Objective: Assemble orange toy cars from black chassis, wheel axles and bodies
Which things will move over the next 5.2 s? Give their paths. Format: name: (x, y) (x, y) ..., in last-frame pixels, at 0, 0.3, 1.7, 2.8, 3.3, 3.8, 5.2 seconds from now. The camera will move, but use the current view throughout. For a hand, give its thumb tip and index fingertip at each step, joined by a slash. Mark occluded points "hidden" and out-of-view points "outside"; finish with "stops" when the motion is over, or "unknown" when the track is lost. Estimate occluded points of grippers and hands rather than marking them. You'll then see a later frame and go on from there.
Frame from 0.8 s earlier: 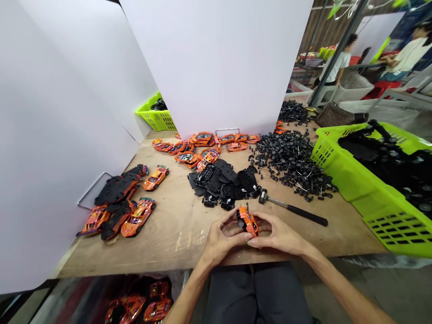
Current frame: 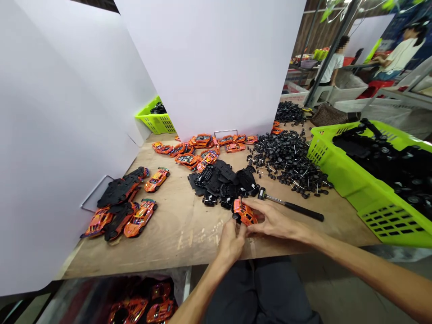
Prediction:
orange toy car body: (246, 212) (253, 208) (264, 217) (261, 229) (258, 235) stops
black toy car chassis: (238, 219) (245, 220) (224, 213) stops
left hand: (251, 222)/(250, 224) (250, 226)/(246, 229) (262, 201)/(261, 203) (259, 212)/(263, 209) (255, 215)/(260, 220) stops
right hand: (247, 230)/(238, 201) (260, 225)/(248, 198) (274, 207)/(275, 192) (262, 211)/(256, 207) (258, 214)/(254, 211) stops

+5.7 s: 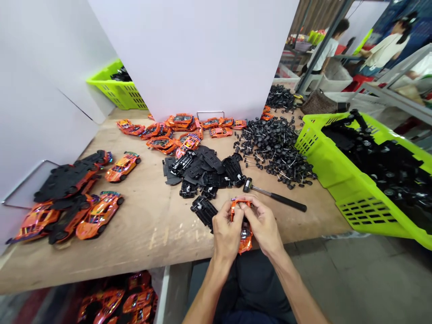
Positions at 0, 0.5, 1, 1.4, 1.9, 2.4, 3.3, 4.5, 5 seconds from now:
orange toy car body: (244, 226) (236, 221) (235, 223) (236, 225) (241, 232) (233, 229) (238, 233) (235, 221) (232, 223)
left hand: (240, 207)/(244, 211) (230, 203)/(236, 198) (228, 204)/(233, 205) (230, 205)/(234, 204) (237, 220)/(242, 222) (233, 230)/(231, 223) (239, 234)/(241, 221) (238, 225)/(241, 222) (238, 222)/(238, 207)
right hand: (241, 204)/(236, 202) (233, 199)/(228, 197) (231, 200)/(224, 198) (231, 202)/(226, 201) (239, 219)/(235, 201) (240, 224)/(232, 218) (252, 224)/(234, 215) (241, 215)/(235, 209) (243, 217)/(234, 209)

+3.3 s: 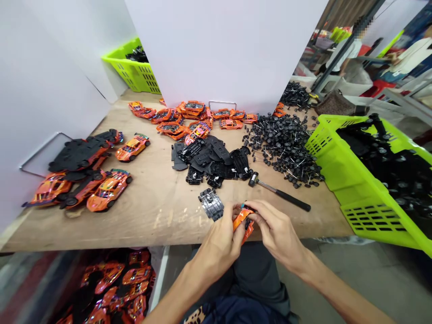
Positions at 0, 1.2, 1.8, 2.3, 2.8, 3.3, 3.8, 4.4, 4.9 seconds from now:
orange toy car body: (243, 221) (239, 210) (237, 211) (245, 222) (247, 228) (250, 224) (242, 213) (281, 180) (270, 178)
black toy car chassis: (211, 204) (211, 204) (211, 204) (211, 204) (211, 204) (211, 204) (211, 204) (215, 208) (216, 217)
wheel axle with black wheels: hidden hidden hidden hidden hidden hidden hidden (250, 209) (255, 216)
left hand: (243, 223)/(246, 211) (241, 214)/(245, 212) (243, 212)/(244, 197) (248, 220)/(251, 216) (245, 224)/(249, 219) (248, 213)/(248, 220) (244, 199)/(241, 199) (211, 197)/(197, 188) (224, 209)/(217, 194)
right hand: (256, 215)/(240, 204) (246, 205)/(240, 200) (248, 207)/(240, 198) (250, 215)/(244, 208) (253, 217)/(245, 204) (255, 213)/(248, 201) (252, 200)/(245, 185) (286, 189)/(283, 174) (253, 226)/(243, 208)

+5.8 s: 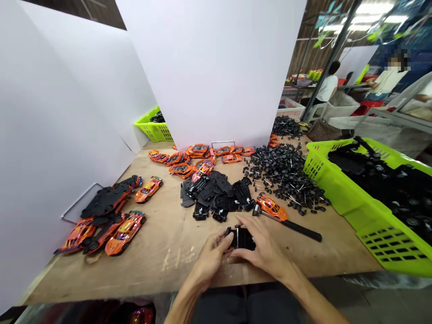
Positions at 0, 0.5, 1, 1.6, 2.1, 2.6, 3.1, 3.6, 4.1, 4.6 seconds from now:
orange toy car body: (272, 207) (270, 205) (276, 245) (245, 238) (234, 240) (236, 238) (235, 238) (241, 239) (243, 239) (249, 241)
black toy car chassis: (240, 238) (243, 238) (227, 240) (224, 244) (228, 250) (232, 244) (236, 239) (240, 234) hidden hidden
wheel axle with black wheels: (238, 238) (258, 239) (242, 239) hidden hidden hidden hidden hidden hidden hidden
left hand: (237, 235)/(238, 228) (239, 229)/(230, 232) (222, 232)/(215, 234) (215, 223)/(226, 235) (228, 234)/(223, 238) (230, 233)/(223, 239) (234, 231)/(224, 237) (236, 248)/(236, 236) (244, 246)/(245, 241) (246, 245)/(244, 241)
right hand: (234, 253)/(237, 217) (265, 207)/(267, 191) (287, 247)/(265, 242) (251, 251)/(245, 228) (240, 251)/(232, 232) (242, 252)/(233, 236) (239, 254)/(233, 233) (247, 244)/(247, 233) (245, 240)/(247, 236) (251, 241)/(252, 234)

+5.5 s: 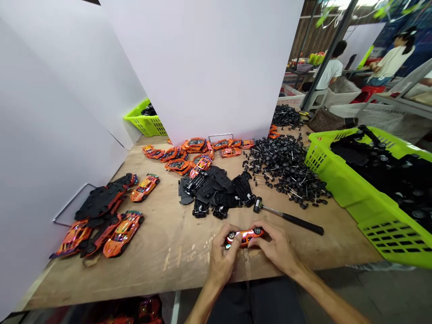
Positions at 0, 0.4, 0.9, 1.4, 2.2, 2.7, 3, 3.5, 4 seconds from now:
orange toy car body: (244, 238) (255, 241) (230, 288) (224, 268) (220, 255) (219, 258) (222, 261) (240, 227) (240, 238)
black toy car chassis: hidden hidden (240, 265) (231, 248) (229, 240) (229, 240) (229, 242) (239, 233) (241, 244)
small black-handled hammer: (287, 217) (287, 217) (288, 218) (275, 238) (277, 234) (279, 245) (285, 244) (292, 229) (292, 229)
left hand: (241, 234)/(243, 238) (249, 245)/(253, 236) (245, 271)/(246, 268) (241, 246)/(231, 241) (235, 235)/(224, 235) (234, 234)/(224, 235) (235, 234)/(226, 235) (239, 235)/(236, 224) (237, 248)/(237, 233)
right hand: (251, 239)/(249, 233) (252, 235)/(250, 229) (280, 215)/(282, 216) (275, 245)/(263, 230) (280, 246)/(260, 232) (279, 244)/(261, 228) (285, 244)/(269, 229) (258, 241)/(260, 223) (251, 244)/(253, 231)

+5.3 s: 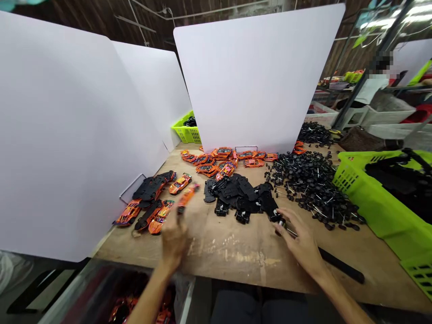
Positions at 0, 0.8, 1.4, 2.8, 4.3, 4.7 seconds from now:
orange toy car body: (188, 196) (158, 176) stops
black toy car chassis: hidden (247, 191) (256, 236) (258, 232) (247, 237) (246, 246)
orange toy car body: (254, 163) (254, 163) (254, 163) (254, 163) (252, 165) (249, 238)
wheel axle with black wheels: hidden hidden (284, 191) (258, 227) (257, 237) hidden
left hand: (184, 214)/(186, 200) (245, 183)/(249, 180) (253, 224)/(247, 221) (254, 225)/(250, 229) (238, 226)/(238, 234) (241, 227)/(239, 234)
right hand: (276, 225)/(275, 210) (260, 186)/(258, 178) (285, 190)/(282, 191) (261, 233)/(261, 232) (249, 176)/(253, 163) (255, 250)/(244, 233)

